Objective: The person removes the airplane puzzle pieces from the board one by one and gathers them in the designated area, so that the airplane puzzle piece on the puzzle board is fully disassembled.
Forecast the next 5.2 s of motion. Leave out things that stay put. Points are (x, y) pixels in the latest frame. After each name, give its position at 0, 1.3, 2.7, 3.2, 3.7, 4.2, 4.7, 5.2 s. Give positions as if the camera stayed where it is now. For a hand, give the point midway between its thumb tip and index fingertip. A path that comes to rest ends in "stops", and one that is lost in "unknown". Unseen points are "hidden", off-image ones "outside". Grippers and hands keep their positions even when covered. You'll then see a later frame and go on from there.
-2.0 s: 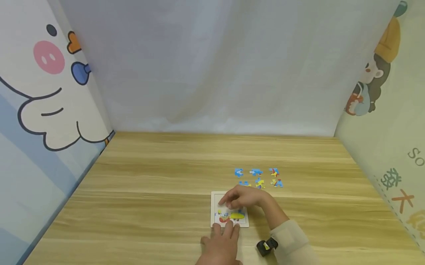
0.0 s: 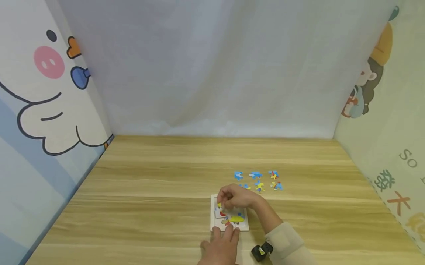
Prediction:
white puzzle piece with red airplane nose: (220, 211) (238, 206) (250, 202) (250, 203) (250, 204) (251, 203) (251, 203) hidden
left hand: (236, 241) (235, 240) (234, 240) (235, 242) (236, 243) (236, 242) (244, 241) (245, 239)
right hand: (220, 201) (234, 195) (247, 192) (247, 192) (249, 191) (248, 189) (241, 189) (232, 196)

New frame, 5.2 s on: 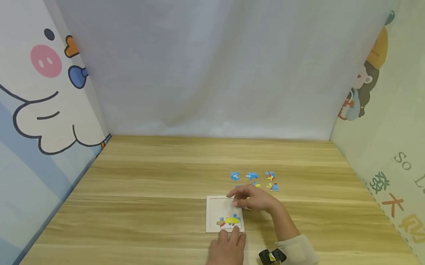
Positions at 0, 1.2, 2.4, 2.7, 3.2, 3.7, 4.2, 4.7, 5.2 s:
puzzle piece with red and yellow airplane body: (225, 222) (225, 222) (224, 223) (224, 221) (228, 214) (236, 209) (244, 205) (254, 204) (258, 202)
right hand: (228, 196) (223, 213) (223, 213) (224, 211) (226, 204) (234, 199) (242, 196) (251, 195) (255, 193)

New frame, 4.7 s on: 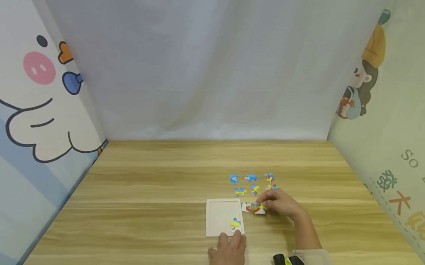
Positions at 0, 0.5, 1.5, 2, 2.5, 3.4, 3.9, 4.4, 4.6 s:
left hand: (242, 246) (243, 247) (241, 246) (233, 238) (224, 229) (218, 229) (218, 230) unknown
right hand: (255, 198) (259, 197) (258, 198) (247, 202) (236, 213) (233, 219) (234, 217) (234, 214) (234, 213)

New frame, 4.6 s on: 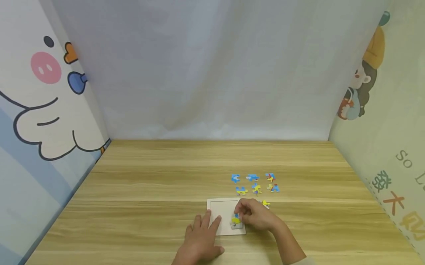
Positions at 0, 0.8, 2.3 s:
yellow and blue corner puzzle piece: (236, 222) (249, 215) (280, 204)
right hand: (235, 211) (245, 205) (275, 193)

